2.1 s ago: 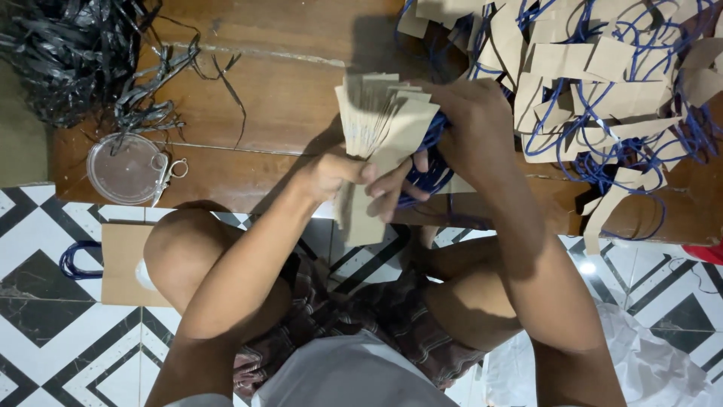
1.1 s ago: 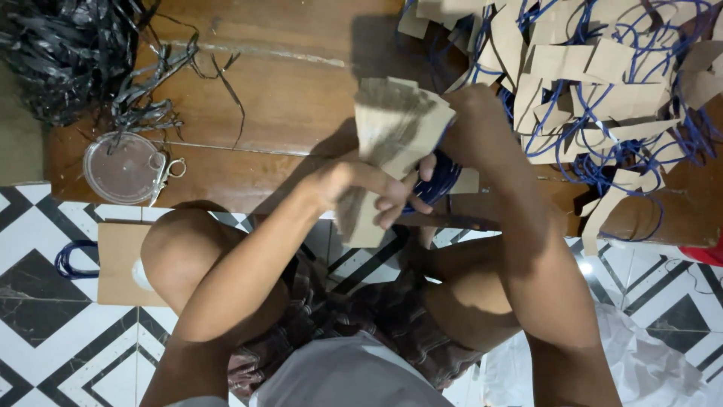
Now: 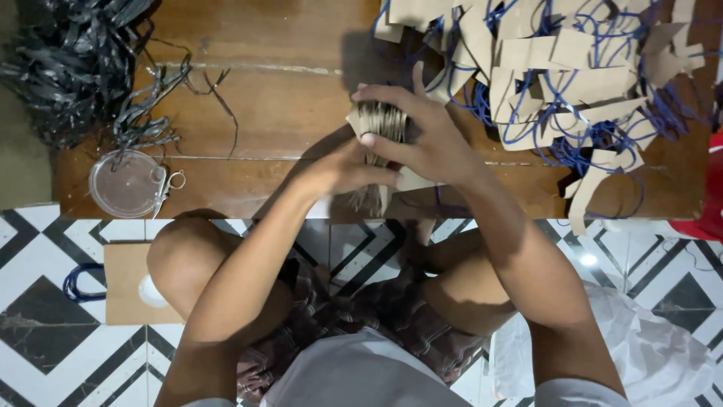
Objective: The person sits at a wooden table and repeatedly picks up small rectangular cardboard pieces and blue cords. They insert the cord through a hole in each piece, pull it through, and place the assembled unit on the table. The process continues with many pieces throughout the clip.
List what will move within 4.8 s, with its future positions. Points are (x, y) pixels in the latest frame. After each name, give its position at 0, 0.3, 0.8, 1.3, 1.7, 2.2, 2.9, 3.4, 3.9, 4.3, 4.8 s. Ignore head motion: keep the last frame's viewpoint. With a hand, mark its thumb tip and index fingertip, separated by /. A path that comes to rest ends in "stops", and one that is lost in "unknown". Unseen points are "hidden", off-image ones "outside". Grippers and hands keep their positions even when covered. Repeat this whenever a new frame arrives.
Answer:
stack of cardboard strips with blue cords: (376, 141) (366, 108) (306, 78) (311, 89) (321, 96) (326, 104) (300, 89) (316, 96) (325, 107) (363, 144) (380, 163)
cardboard strip with blue cord loop: (447, 81) (440, 83) (433, 85) (435, 51) (420, 102) (393, 104) (336, 81) (345, 80) hidden hidden hidden
left hand: (392, 181)/(399, 143) (390, 139)/(394, 117) (336, 76)/(333, 70) (340, 81)/(345, 64) (341, 83)/(354, 69) (345, 101)/(365, 85) (341, 97)/(341, 63) (351, 120)/(355, 69) (363, 126)/(357, 90) (382, 181)/(394, 147) (388, 195)/(395, 180)
right hand: (369, 142)/(361, 98) (419, 105)/(416, 49) (461, 112)/(453, 97) (573, 26)/(549, 36) (512, 51)/(495, 55) (471, 63)/(462, 70) (341, 155)/(353, 96) (354, 152)/(345, 113) (377, 142)/(382, 82) (357, 152)/(356, 93) (393, 128)/(388, 149)

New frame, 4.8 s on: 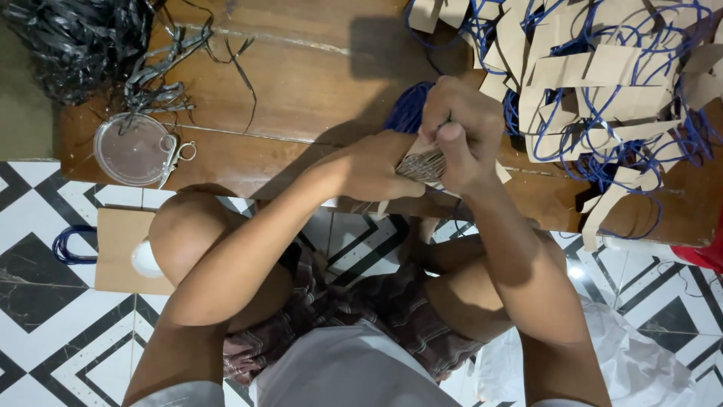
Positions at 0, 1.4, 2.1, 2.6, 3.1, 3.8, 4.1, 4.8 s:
stack of cardboard strips with blue cords: (416, 156) (354, 83) (325, 64) (329, 65) (332, 63) (323, 65) (329, 68) (365, 90)
cardboard strip with blue cord loop: (478, 131) (478, 131) (478, 131) (478, 131) (478, 131) hidden hidden (457, 107)
left hand: (416, 190)/(423, 175) (384, 64)/(389, 64) (357, 47)/(339, 32) (366, 59)/(342, 32) (374, 62)/(346, 26) (331, 38)/(339, 36) (342, 42)/(358, 36) (375, 68)/(402, 75)
right hand: (446, 121)/(428, 142) (475, 181)/(442, 80) (388, 137)/(400, 74) (511, 136)/(439, 55) (382, 133)/(400, 60) (441, 145)/(438, 120) (424, 138)/(427, 130) (557, 74)/(561, 64)

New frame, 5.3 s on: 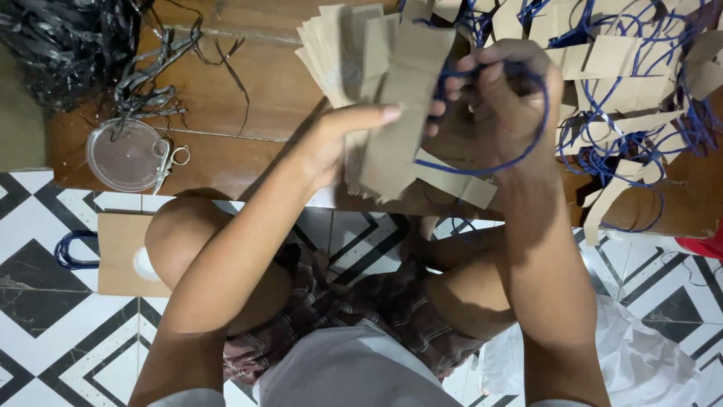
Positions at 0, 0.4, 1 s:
stack of cardboard strips with blue cords: (352, 96) (345, 93) (333, 90)
cardboard strip with blue cord loop: (404, 107) (432, 84) (405, 60)
left hand: (387, 119)/(419, 105) (374, 82)/(413, 73) (351, 77)/(382, 61)
right hand: (490, 73)/(488, 60) (526, 46)/(531, 40) (435, 97)/(475, 45)

